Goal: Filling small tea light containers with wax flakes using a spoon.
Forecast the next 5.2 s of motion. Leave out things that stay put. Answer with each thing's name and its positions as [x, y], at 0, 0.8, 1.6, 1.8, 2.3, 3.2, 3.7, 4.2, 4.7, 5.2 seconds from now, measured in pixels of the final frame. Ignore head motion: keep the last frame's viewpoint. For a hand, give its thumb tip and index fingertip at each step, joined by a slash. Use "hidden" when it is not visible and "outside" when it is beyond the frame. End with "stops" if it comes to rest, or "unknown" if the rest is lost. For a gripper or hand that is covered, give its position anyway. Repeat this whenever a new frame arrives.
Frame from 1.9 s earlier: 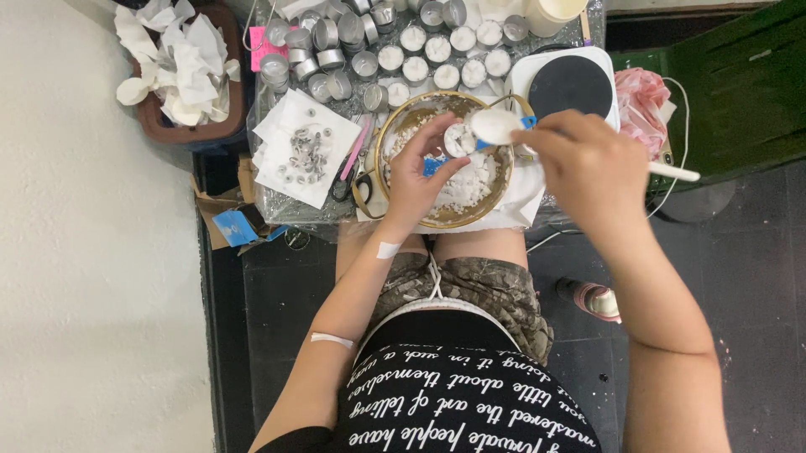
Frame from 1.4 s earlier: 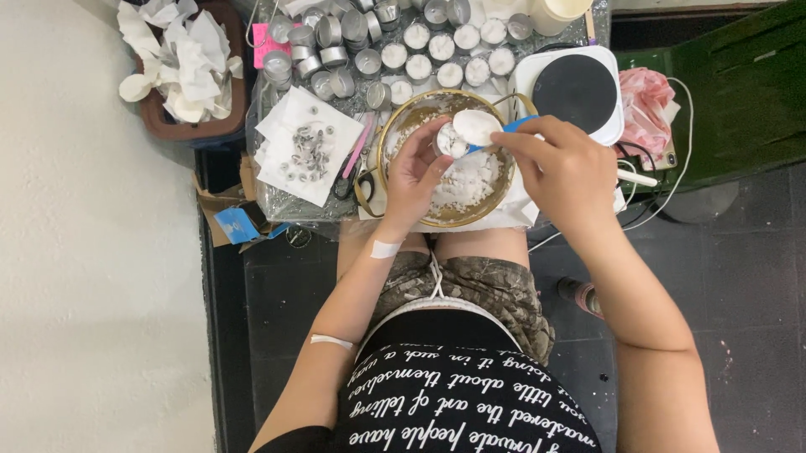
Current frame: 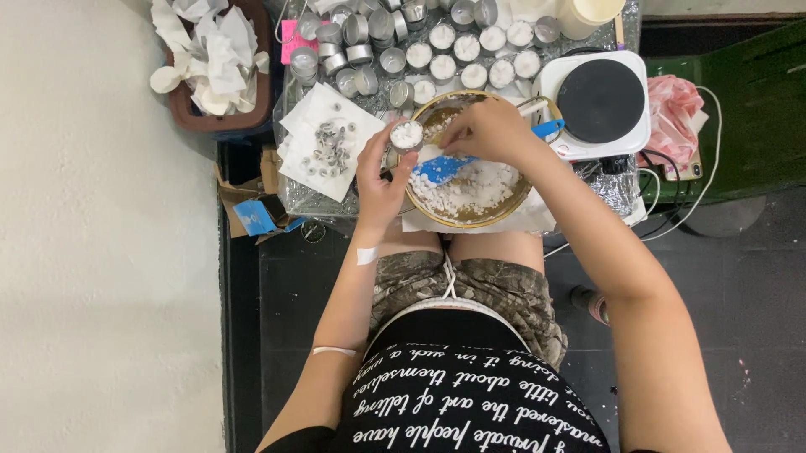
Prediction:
white plastic spoon: [437, 151] [515, 127] [540, 112] [524, 134] [522, 135] [519, 148] [512, 149] [499, 156] [504, 160] [525, 163]
small metal tea light cup: [407, 136] [486, 142] [489, 140] [486, 143] [487, 148] [482, 160] [473, 167] [462, 171] stops
left hand: [416, 153]/[402, 121] [483, 165]/[475, 127] [475, 159]/[489, 118] [473, 159]/[485, 120] [480, 161]/[483, 123] [470, 170]/[479, 136] [449, 149]/[489, 171] [449, 142]/[481, 168] [447, 148]/[468, 180] [443, 156]/[464, 157]
right hand: [450, 151]/[445, 143] [534, 134]/[535, 128] [563, 130]/[561, 116] [548, 144]/[542, 128] [545, 145]/[539, 140] [550, 155]/[538, 149] [549, 156]/[532, 149] [531, 159]/[517, 154] [536, 164]/[523, 156] [538, 168]/[537, 157]

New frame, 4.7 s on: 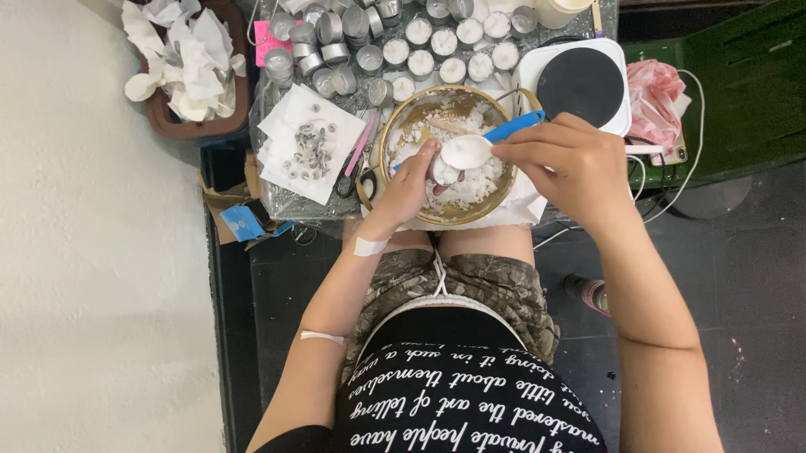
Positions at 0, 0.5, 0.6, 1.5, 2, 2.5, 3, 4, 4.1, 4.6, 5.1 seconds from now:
white plastic spoon: [482, 152] [505, 154] [499, 153] [545, 171] [545, 171] [545, 171] [462, 181] stops
small metal tea light cup: [446, 167] [441, 164] [439, 157] [468, 158] [465, 160] [458, 154] [406, 84] [442, 9] [440, 7] hidden hidden
left hand: [428, 144]/[452, 175] [424, 152]/[446, 152] [428, 152]/[438, 144] [436, 166]/[432, 167] [446, 164]/[456, 148] [470, 176]/[438, 150] [417, 98]/[391, 44] [437, 25]/outside [434, 23]/outside [456, 11]/outside [465, 18]/outside
right hand: [514, 155]/[500, 148] [517, 159]/[515, 148] [514, 163]/[511, 157] [459, 181]/[463, 140] [469, 187]/[457, 133] [478, 170]/[474, 151] [466, 178]/[468, 174] [459, 182]/[455, 162] [459, 182]/[455, 162] [470, 181]/[461, 163] [473, 191]/[476, 181]

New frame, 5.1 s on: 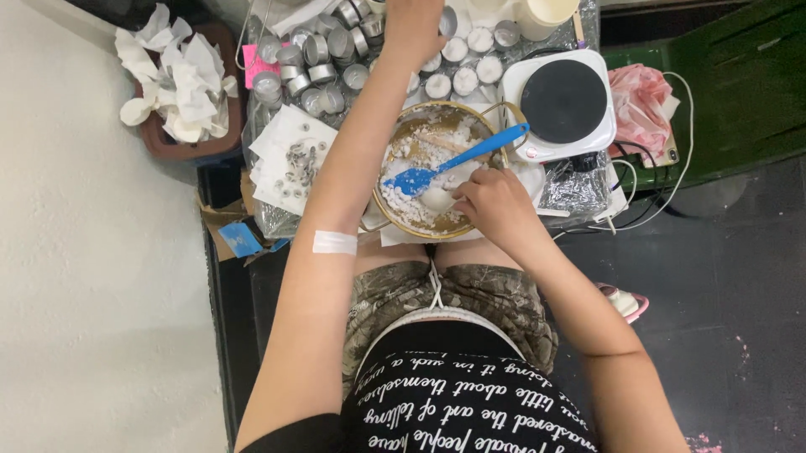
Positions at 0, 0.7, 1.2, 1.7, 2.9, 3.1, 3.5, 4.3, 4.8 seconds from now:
white plastic spoon: [448, 199] [469, 176] [457, 202] [413, 198] [468, 162] [449, 186] [472, 183] [456, 192] [464, 188]
small metal tea light cup: hidden [394, 200] [390, 187] [385, 187] [431, 178] stops
left hand: [444, 37]/[438, 3] [407, 214]/[385, 186] [405, 201]/[376, 176] [396, 200]/[370, 178] [444, 193]/[420, 165] [443, 198]/[424, 168] [441, 198]/[421, 163] stops
right hand: [456, 208]/[459, 197] [495, 172]/[493, 167] [471, 201]/[470, 198] [426, 201]/[424, 194] [481, 175]/[476, 168] [471, 197]/[460, 188] [482, 191]/[481, 177] [469, 198]/[463, 183] [480, 197]/[468, 182]

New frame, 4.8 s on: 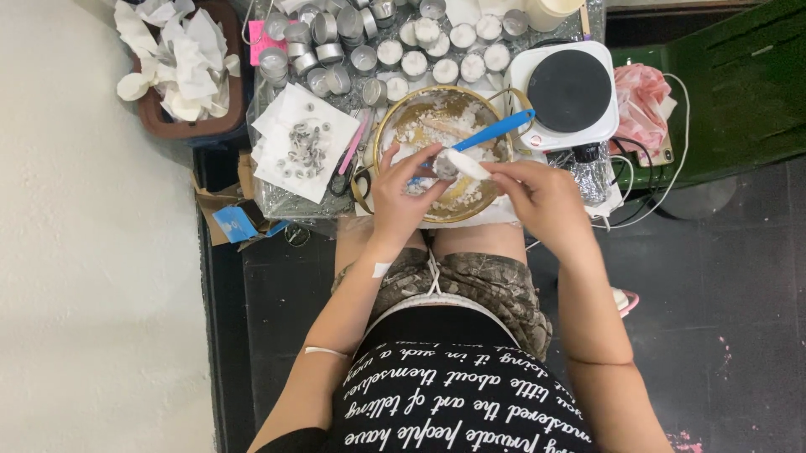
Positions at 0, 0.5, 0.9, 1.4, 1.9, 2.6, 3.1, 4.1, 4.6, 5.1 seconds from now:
white plastic spoon: [480, 171] [467, 183] [468, 170] [464, 169] [475, 180] [440, 176] [477, 165] [484, 164] [459, 184] [459, 184]
small metal tea light cup: [445, 165] [442, 172] [439, 174] [437, 179] [431, 175] [428, 168] [428, 160] [422, 169] [425, 174] [438, 168]
left hand: [448, 182]/[439, 148] [438, 188]/[441, 153] [450, 191]/[444, 147] [449, 203]/[451, 157] [442, 193]/[431, 159] [435, 181]/[418, 156] [439, 172]/[428, 142] [449, 183]/[435, 155] [447, 182]/[439, 148] [445, 189]/[438, 147]
right hand: [496, 181]/[484, 165] [484, 190]/[478, 177] [492, 179]/[476, 160] [499, 169]/[471, 156] [497, 182]/[483, 172] [464, 190]/[446, 175] [499, 181]/[483, 168] [498, 172]/[492, 151] [459, 175]/[453, 156] [443, 178]/[445, 151]

